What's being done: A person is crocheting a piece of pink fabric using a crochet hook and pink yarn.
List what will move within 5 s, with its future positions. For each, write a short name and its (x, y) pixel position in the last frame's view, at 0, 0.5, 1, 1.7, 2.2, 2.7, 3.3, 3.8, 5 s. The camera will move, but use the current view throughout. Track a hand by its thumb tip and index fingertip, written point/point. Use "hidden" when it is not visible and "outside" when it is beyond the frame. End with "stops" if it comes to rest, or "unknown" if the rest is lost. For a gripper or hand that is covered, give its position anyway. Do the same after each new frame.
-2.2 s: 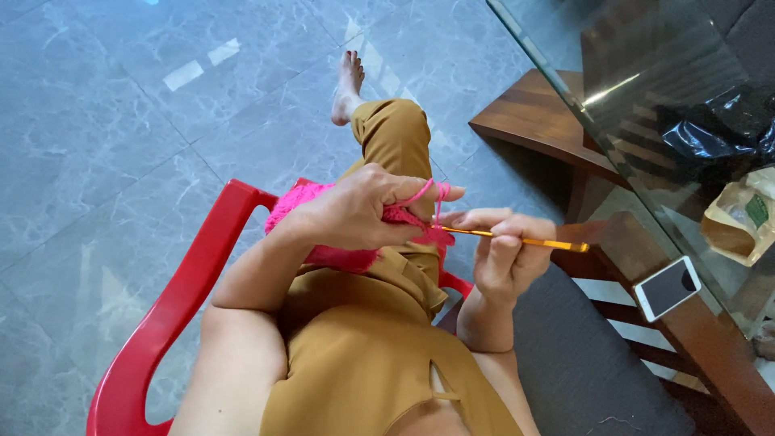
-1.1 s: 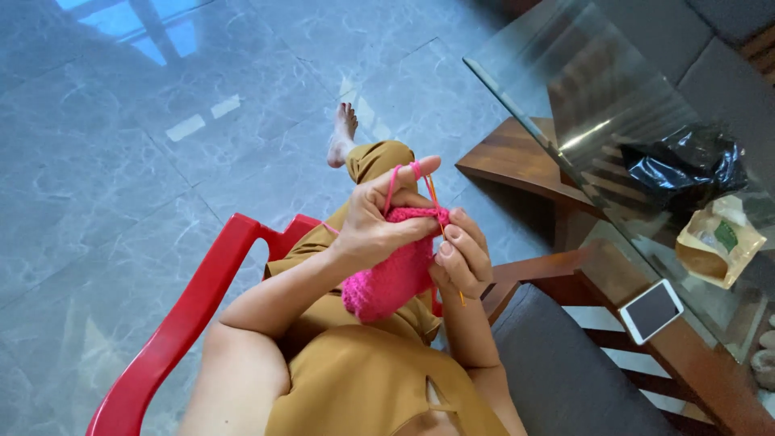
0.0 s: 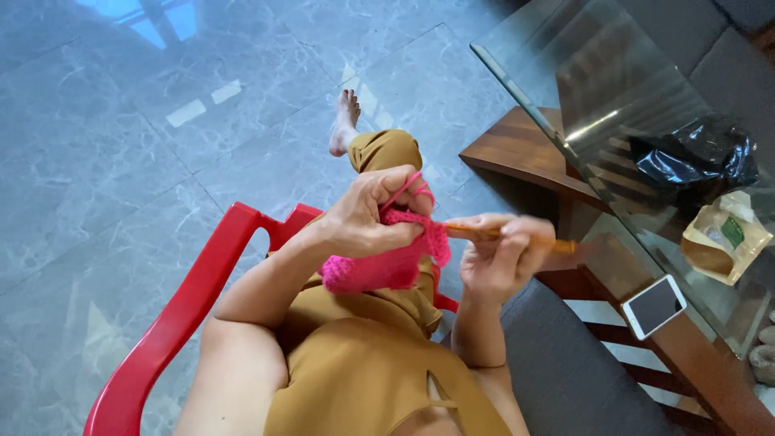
orange crochet hook: (501, 236) (509, 244) (501, 274) (480, 266) (477, 261) (480, 228) (464, 236) (434, 230) (491, 240)
pink crocheted fabric with yarn: (385, 259) (390, 256) (389, 263) (388, 247) (394, 246) (387, 244) (393, 241) (387, 236) (369, 227)
left hand: (413, 227)/(418, 214) (422, 226)/(426, 213) (427, 223)/(425, 200) (423, 210)/(419, 192) (416, 203)/(411, 175) (416, 212)/(427, 164) (429, 209)/(429, 126) (421, 215)/(419, 138) (404, 226)/(444, 175)
right hand: (522, 240)/(511, 228) (526, 254)/(518, 238) (505, 279)/(508, 265) (478, 265)/(489, 257) (477, 276)/(480, 262) (478, 228)/(480, 224) (466, 245)/(479, 238) (424, 228)/(435, 229) (498, 246)/(503, 232)

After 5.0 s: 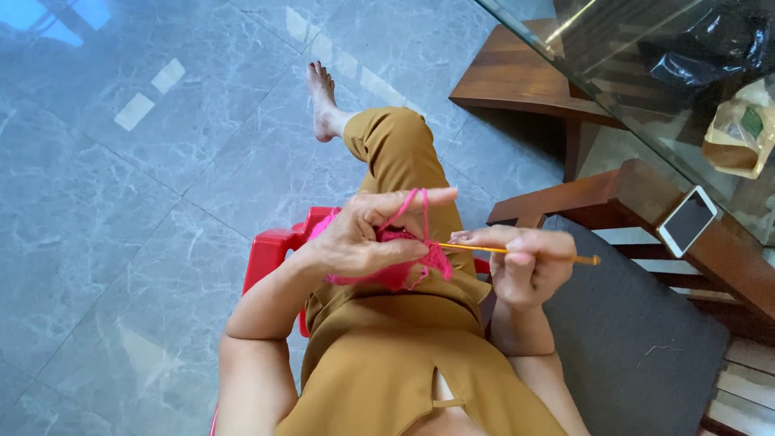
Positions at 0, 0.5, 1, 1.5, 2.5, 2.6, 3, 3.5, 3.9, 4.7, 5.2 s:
orange crochet hook: (511, 252) (483, 233) (462, 242) (489, 242) (507, 253) (508, 248) (500, 229) (483, 233) (479, 222) (454, 236) (483, 254)
pink crocheted fabric with yarn: (385, 263) (417, 266) (414, 257) (396, 256) (385, 271) (385, 272) (386, 274) (406, 269) (415, 265) (402, 271) (391, 270)
left hand: (419, 253)/(449, 191) (445, 250)/(455, 183) (439, 230)/(423, 161) (425, 234)/(430, 179) (411, 243)/(437, 225) (410, 248)/(436, 235) (414, 252)/(429, 246) (431, 248)/(426, 208) (436, 234)/(429, 173) (427, 228)/(391, 133) (423, 243)/(408, 134)
right hand: (519, 260)/(521, 239) (504, 239)/(495, 225) (461, 240)/(460, 240) (498, 254)/(502, 240) (516, 260)/(516, 248) (519, 252)/(513, 235) (522, 229)/(510, 219) (503, 240)/(496, 227) (503, 227)/(496, 219) (455, 250)/(455, 248) (494, 261)/(495, 255)

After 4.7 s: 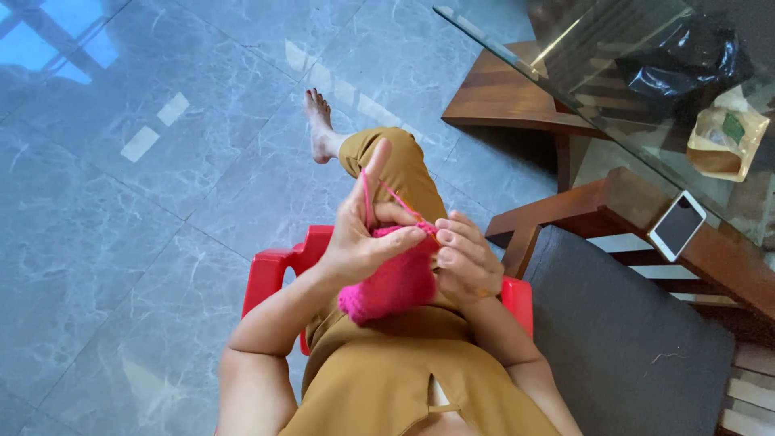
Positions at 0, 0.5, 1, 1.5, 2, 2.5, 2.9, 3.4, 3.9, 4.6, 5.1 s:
orange crochet hook: (443, 240) (472, 256) (487, 265) (492, 263) (499, 264) (496, 277) (497, 268) (473, 264) (458, 235) (473, 259) (442, 252)
pink crocheted fabric with yarn: (395, 276) (383, 275) (376, 271) (374, 278) (401, 251) (374, 284) (381, 278) (412, 270) (418, 252) (414, 264) (405, 264)
left hand: (416, 233)/(378, 144) (412, 247)/(394, 144) (406, 249)/(411, 154) (404, 253)/(438, 196) (423, 240)/(428, 184) (408, 274)/(445, 224) (413, 262)/(435, 217) (418, 254)/(377, 157) (426, 251)/(366, 158) (385, 225)/(391, 175) (421, 249)/(379, 149)
right hand: (445, 254)/(445, 252) (482, 262)/(483, 256) (493, 270)/(493, 266) (499, 264)/(495, 259) (506, 263)/(503, 259) (506, 281)/(499, 276) (502, 266)/(498, 264) (483, 276)/(484, 270) (473, 244)/(477, 241) (475, 263)/(480, 259) (439, 260)/(442, 263)

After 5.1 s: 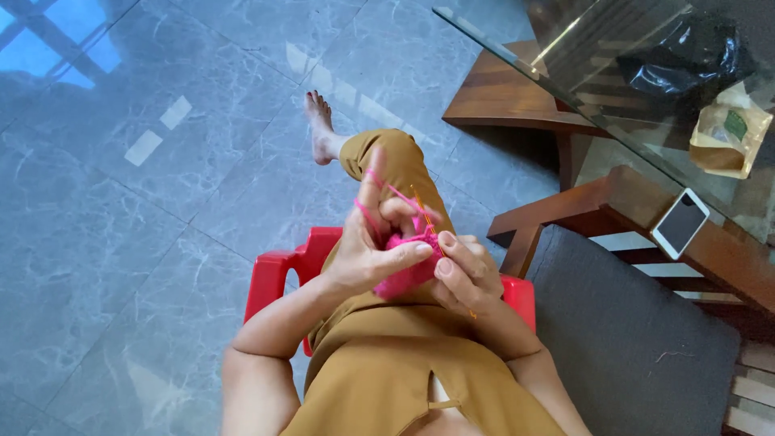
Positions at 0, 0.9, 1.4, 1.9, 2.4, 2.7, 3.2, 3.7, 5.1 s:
orange crochet hook: (443, 252) (467, 268) (487, 274) (488, 267) (490, 279) (497, 266) (502, 260) (491, 264) (448, 257)
pink crocheted fabric with yarn: (407, 264) (399, 269) (396, 274) (401, 273) (399, 265) (388, 284) (406, 281) (415, 257) (418, 251)
left hand: (422, 249)/(380, 150) (409, 262)/(407, 160) (405, 265)/(407, 159) (407, 247)/(414, 176) (404, 253)/(425, 204) (406, 253)/(426, 216) (415, 257)/(428, 194) (425, 249)/(383, 154) (432, 259)/(383, 165)
right hand: (440, 259)/(443, 263) (478, 272)/(477, 270) (503, 283)/(496, 278) (497, 268)/(498, 266) (501, 284)/(497, 279) (511, 263)/(498, 265) (505, 260)/(504, 253) (501, 267)/(505, 265) (464, 278)/(466, 276)

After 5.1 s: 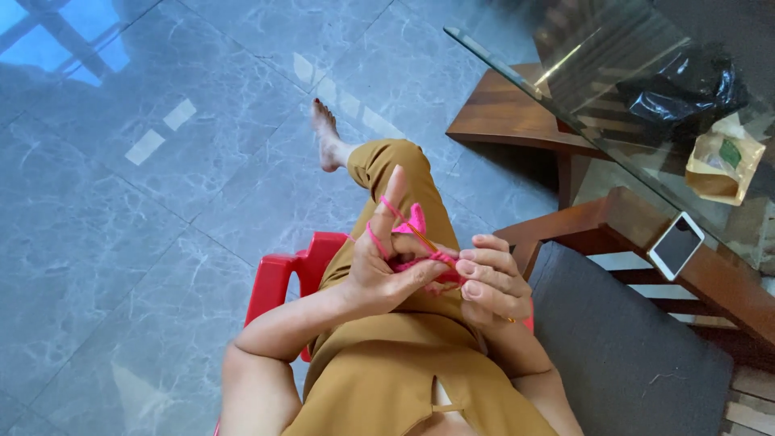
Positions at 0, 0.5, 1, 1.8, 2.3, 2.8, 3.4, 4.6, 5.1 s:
orange crochet hook: (453, 266) (441, 258) (455, 282) (492, 288) (501, 271) (503, 261) (509, 241) (512, 265) (509, 253)
pink crocheted fabric with yarn: (424, 259) (385, 244) (402, 283) (400, 287) (408, 290) (406, 275) (392, 249) (404, 297) (410, 287)
left hand: (438, 268)/(393, 175) (430, 254)/(379, 168) (410, 279)/(397, 170) (409, 278)/(423, 187) (419, 263)/(427, 203) (417, 253)/(417, 180) (426, 271)/(448, 233) (415, 277)/(451, 237) (419, 270)/(427, 241)
right hand: (468, 287)/(470, 286) (444, 266)/(442, 269) (472, 296)/(472, 288) (506, 296)/(510, 292) (517, 280)/(517, 272) (516, 270)/(519, 262) (528, 232)/(516, 236) (487, 264)/(485, 264) (482, 258)/(482, 252)

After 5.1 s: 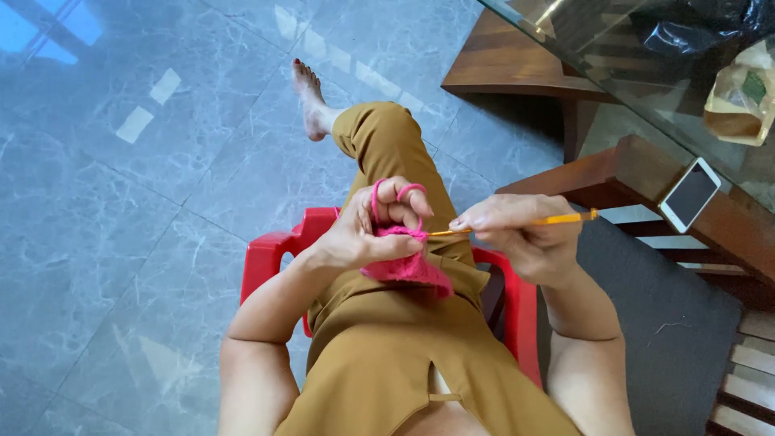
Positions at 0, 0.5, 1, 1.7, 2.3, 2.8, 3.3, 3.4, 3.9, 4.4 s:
orange crochet hook: (511, 224) (512, 219) (500, 211) (515, 222) (499, 224) (490, 206) (502, 229) (502, 233) (505, 231) (494, 213)
pink crocheted fabric with yarn: (404, 264) (406, 267) (406, 270) (408, 256) (411, 261) (402, 229) (402, 255) (402, 256) (394, 271) (396, 272)
left hand: (414, 246)/(421, 214) (413, 247)/(419, 219) (416, 244)/(416, 217) (419, 237)/(411, 211) (428, 236)/(434, 211) (422, 223)/(421, 205) (419, 227)/(421, 214) (418, 228)/(420, 212) (408, 237)/(419, 231) (410, 244)/(415, 233)
right hand: (481, 232)/(481, 225) (484, 227)/(483, 219) (482, 222)/(479, 216) (493, 227)/(491, 221) (490, 226)/(490, 219) (494, 205)/(490, 201) (487, 228)/(492, 221) (486, 236)/(490, 228) (482, 236)/(482, 232) (479, 219)/(479, 217)

